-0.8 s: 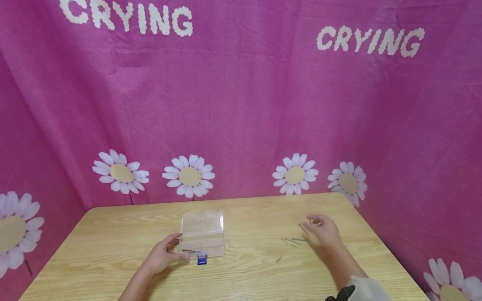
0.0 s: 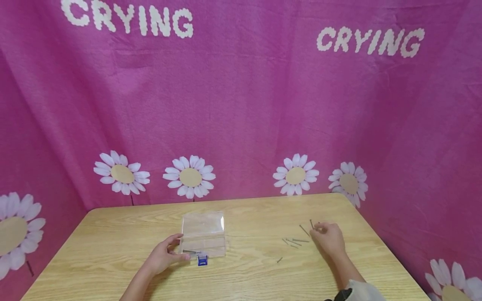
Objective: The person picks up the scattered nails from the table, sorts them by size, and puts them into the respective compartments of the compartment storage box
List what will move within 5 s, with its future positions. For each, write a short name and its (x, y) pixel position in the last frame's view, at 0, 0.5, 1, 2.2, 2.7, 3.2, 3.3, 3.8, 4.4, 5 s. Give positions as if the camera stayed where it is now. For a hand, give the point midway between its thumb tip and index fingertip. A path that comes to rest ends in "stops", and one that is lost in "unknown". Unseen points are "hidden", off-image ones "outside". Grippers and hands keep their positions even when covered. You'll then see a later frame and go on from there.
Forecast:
long dark nail: (312, 224) (312, 225) (309, 227) (299, 224) (287, 226) (275, 227) (271, 228) (256, 231) (231, 237) (208, 245)
right hand: (313, 225) (313, 227) (315, 228) (305, 223) (295, 226) (282, 227) (280, 227) (265, 230) (242, 234) (220, 241)

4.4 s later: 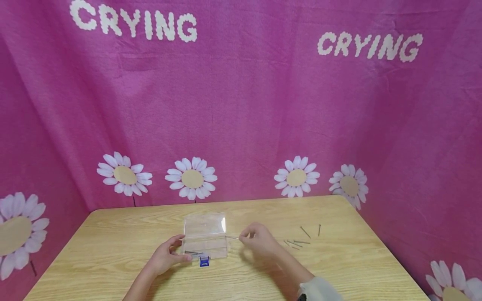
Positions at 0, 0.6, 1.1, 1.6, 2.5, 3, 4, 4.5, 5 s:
long dark nail: (233, 237) (210, 245) (201, 246) (193, 249) stops
right hand: (243, 235) (222, 242) (214, 243) (206, 245) (202, 244) (216, 235) (266, 222) (290, 222) (313, 224)

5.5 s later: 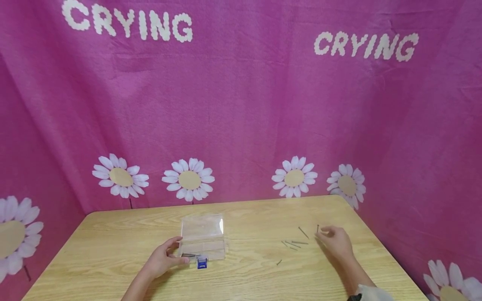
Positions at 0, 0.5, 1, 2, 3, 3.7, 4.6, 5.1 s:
long steel nail: (317, 229) (318, 229) (316, 230) (305, 229) (282, 228) (264, 231) (235, 240) (225, 244)
right hand: (318, 228) (317, 229) (323, 231) (310, 229) (289, 228) (273, 228) (246, 237) (235, 240)

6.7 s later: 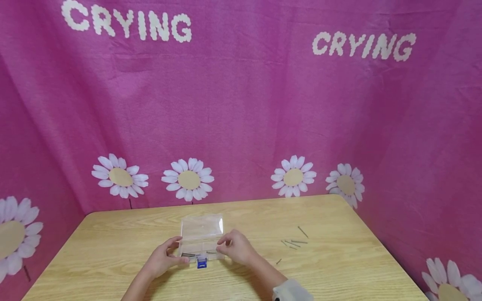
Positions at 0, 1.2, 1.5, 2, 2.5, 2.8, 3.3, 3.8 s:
right hand: (222, 243) (262, 227) (275, 226) (295, 224) (308, 229) (307, 232) (310, 232) (303, 229)

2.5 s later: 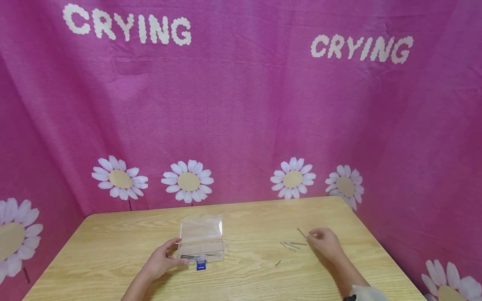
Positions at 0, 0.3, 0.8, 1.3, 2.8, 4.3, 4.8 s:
long steel nail: (302, 233) (302, 233) (302, 234) (296, 232) (256, 234) (214, 249) (211, 250)
right hand: (307, 231) (307, 233) (309, 234) (303, 231) (265, 232) (225, 245) (221, 247)

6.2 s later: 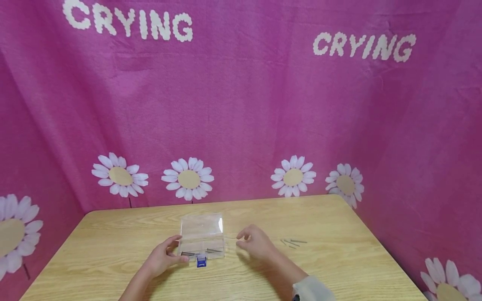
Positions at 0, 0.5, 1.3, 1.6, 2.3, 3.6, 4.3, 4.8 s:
long steel nail: (299, 241) (299, 241) (299, 241) (297, 241) (295, 241) (250, 237) (230, 241) (218, 245)
right hand: (240, 237) (264, 233) (299, 236) (300, 237) (300, 238) (257, 233) (238, 238) (226, 241)

